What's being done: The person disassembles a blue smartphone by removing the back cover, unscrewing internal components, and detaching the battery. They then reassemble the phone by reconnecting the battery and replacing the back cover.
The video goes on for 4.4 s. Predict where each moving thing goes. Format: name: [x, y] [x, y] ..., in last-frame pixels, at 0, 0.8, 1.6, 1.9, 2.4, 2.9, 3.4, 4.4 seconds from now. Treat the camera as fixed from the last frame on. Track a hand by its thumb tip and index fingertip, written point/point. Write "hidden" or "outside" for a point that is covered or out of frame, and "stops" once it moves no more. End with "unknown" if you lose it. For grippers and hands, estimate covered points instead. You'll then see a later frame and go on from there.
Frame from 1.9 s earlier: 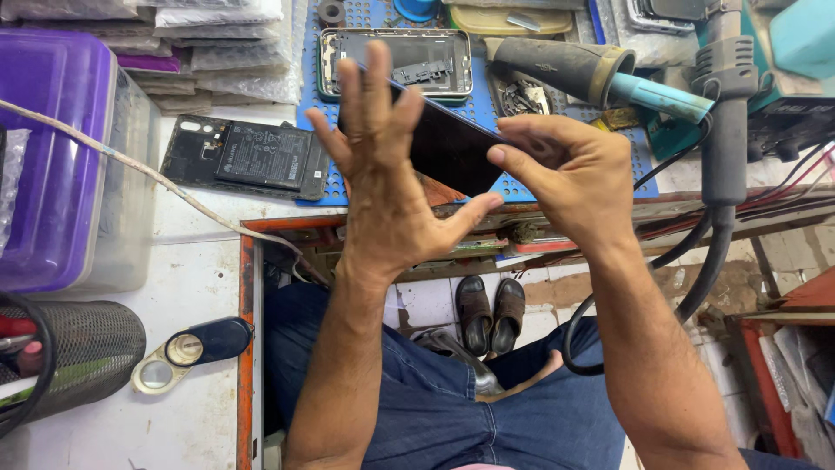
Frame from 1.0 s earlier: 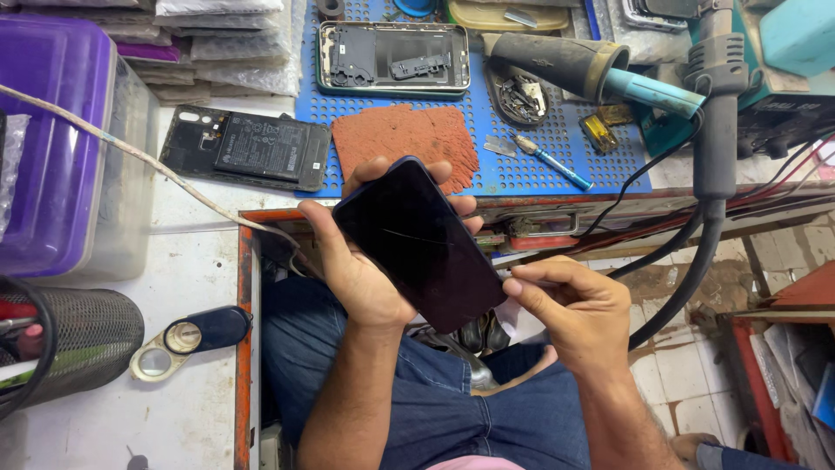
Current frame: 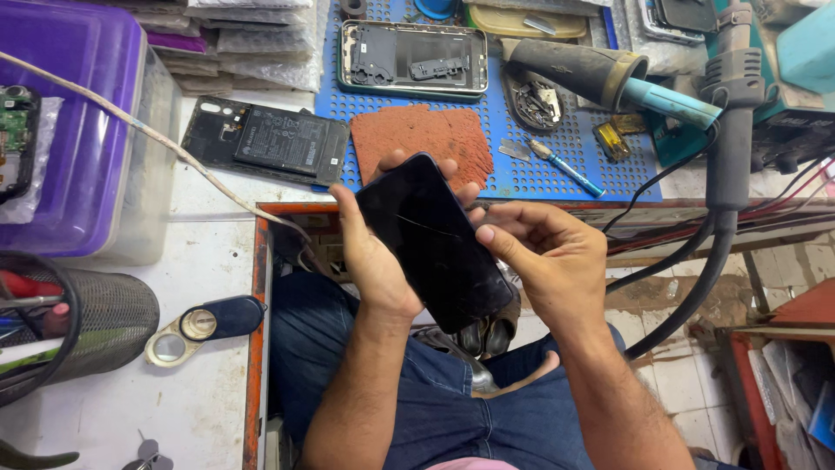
blue smartphone frame: [433, 243] [452, 264] [419, 234] [425, 236] [417, 229] [408, 230] [439, 225] [444, 218]
cracked phone display panel: [433, 244] [452, 266] [419, 234] [425, 236] [417, 229] [408, 230] [439, 225] [446, 218]
clear plastic pry sheet: [501, 242] [489, 207] [502, 288] [504, 270] [499, 284] [498, 270] [541, 200] [516, 121]
left hand: [327, 188]/[398, 153] [351, 200]/[429, 175] [296, 191]/[370, 145] [304, 191]/[377, 148] [287, 208]/[351, 152] [285, 255]/[318, 178] [292, 288]/[346, 191] [383, 184]/[471, 187]
right hand: [487, 235]/[493, 211] [476, 194]/[488, 169] [515, 256]/[521, 245] [518, 248]/[525, 246] [506, 275]/[511, 257] [498, 275]/[501, 263] [537, 228]/[535, 218] [515, 148]/[508, 157]

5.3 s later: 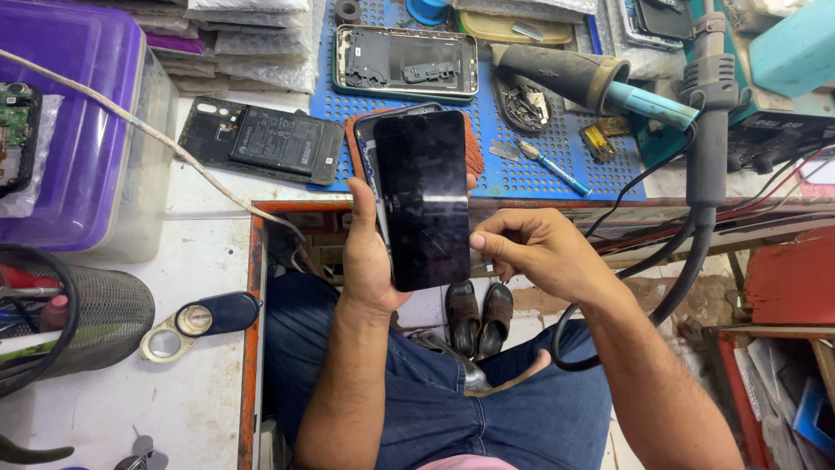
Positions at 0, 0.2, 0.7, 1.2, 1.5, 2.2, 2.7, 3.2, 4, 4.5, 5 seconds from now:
blue smartphone frame: [404, 193] [408, 196] [418, 201] [409, 199] [402, 195] [319, 239] [337, 239] [340, 245] [340, 234] [380, 171] [423, 156]
cracked phone display panel: [423, 201] [424, 201] [430, 206] [496, 263] [515, 329] [456, 171] [434, 167] outside outside stops
clear plastic pry sheet: [475, 255] [470, 245] hidden hidden hidden [494, 223] [453, 226] outside outside [507, 62] [545, 199]
left hand: [346, 177]/[445, 169] [351, 185]/[447, 169] [365, 188]/[448, 174] [350, 188]/[442, 164] [342, 184]/[437, 157] [271, 263]/[329, 183] [296, 263]/[334, 201] [303, 258]/[354, 186] [301, 248]/[355, 177] [342, 189]/[374, 134] [403, 201]/[417, 189]
right hand: [475, 238]/[473, 248] [480, 231]/[472, 233] [470, 229]/[469, 205] [512, 270]/[515, 249] [522, 308]/[526, 290] [508, 182]/[507, 179] [471, 189]/[468, 185] outside outside [501, 85]/[510, 53] [548, 215]/[557, 192]

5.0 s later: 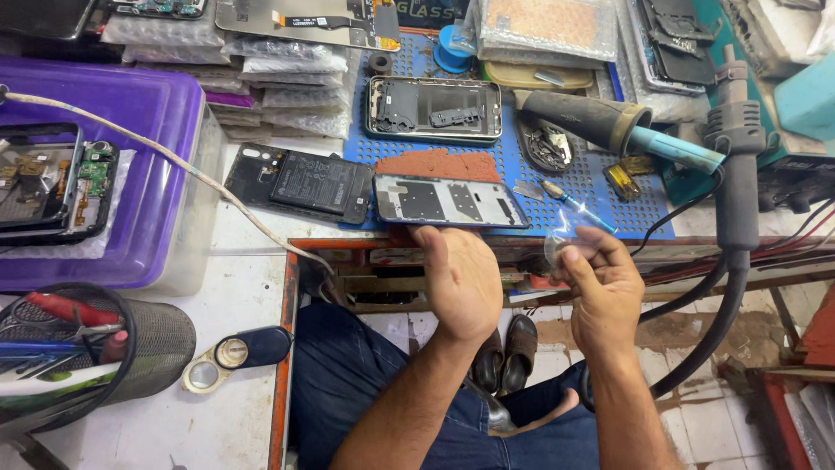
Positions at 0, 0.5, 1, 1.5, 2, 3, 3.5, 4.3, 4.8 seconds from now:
clear plastic pry sheet: [566, 238] [551, 279] [525, 303] [308, 291] hidden hidden hidden hidden hidden
small flat metal blade: [527, 191] [527, 191] [527, 191] [527, 191] [527, 191] [527, 191] [527, 191] [527, 191] [472, 201]
left hand: [429, 240]/[442, 229] [364, 262]/[411, 215] [328, 278]/[422, 257] [500, 281]/[530, 291] [470, 340]/[460, 330] [486, 311]/[469, 297] [484, 313]/[468, 298] [431, 269]/[346, 199] [426, 260]/[331, 180]
right hand: [569, 254]/[579, 232] [549, 305]/[554, 287] [548, 314]/[552, 297] [323, 307]/[334, 277] [788, 45]/[804, 9] outside unknown

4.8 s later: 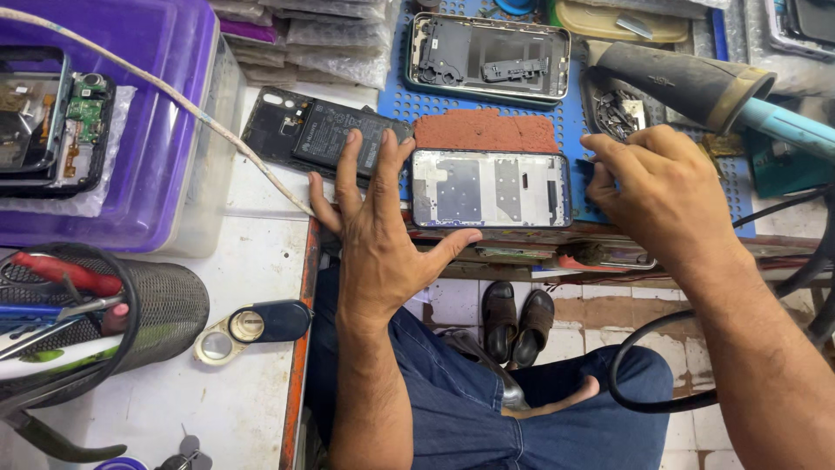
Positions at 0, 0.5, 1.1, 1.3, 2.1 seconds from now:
small flat metal blade: [538, 187] [470, 173] [412, 154] stops
left hand: [479, 239]/[384, 135] [484, 227]/[401, 122] [480, 220]/[399, 125] stops
right hand: [601, 166]/[584, 140] [494, 182]/[486, 157] [448, 182]/[447, 164] [447, 183]/[444, 167] [445, 184]/[442, 169]

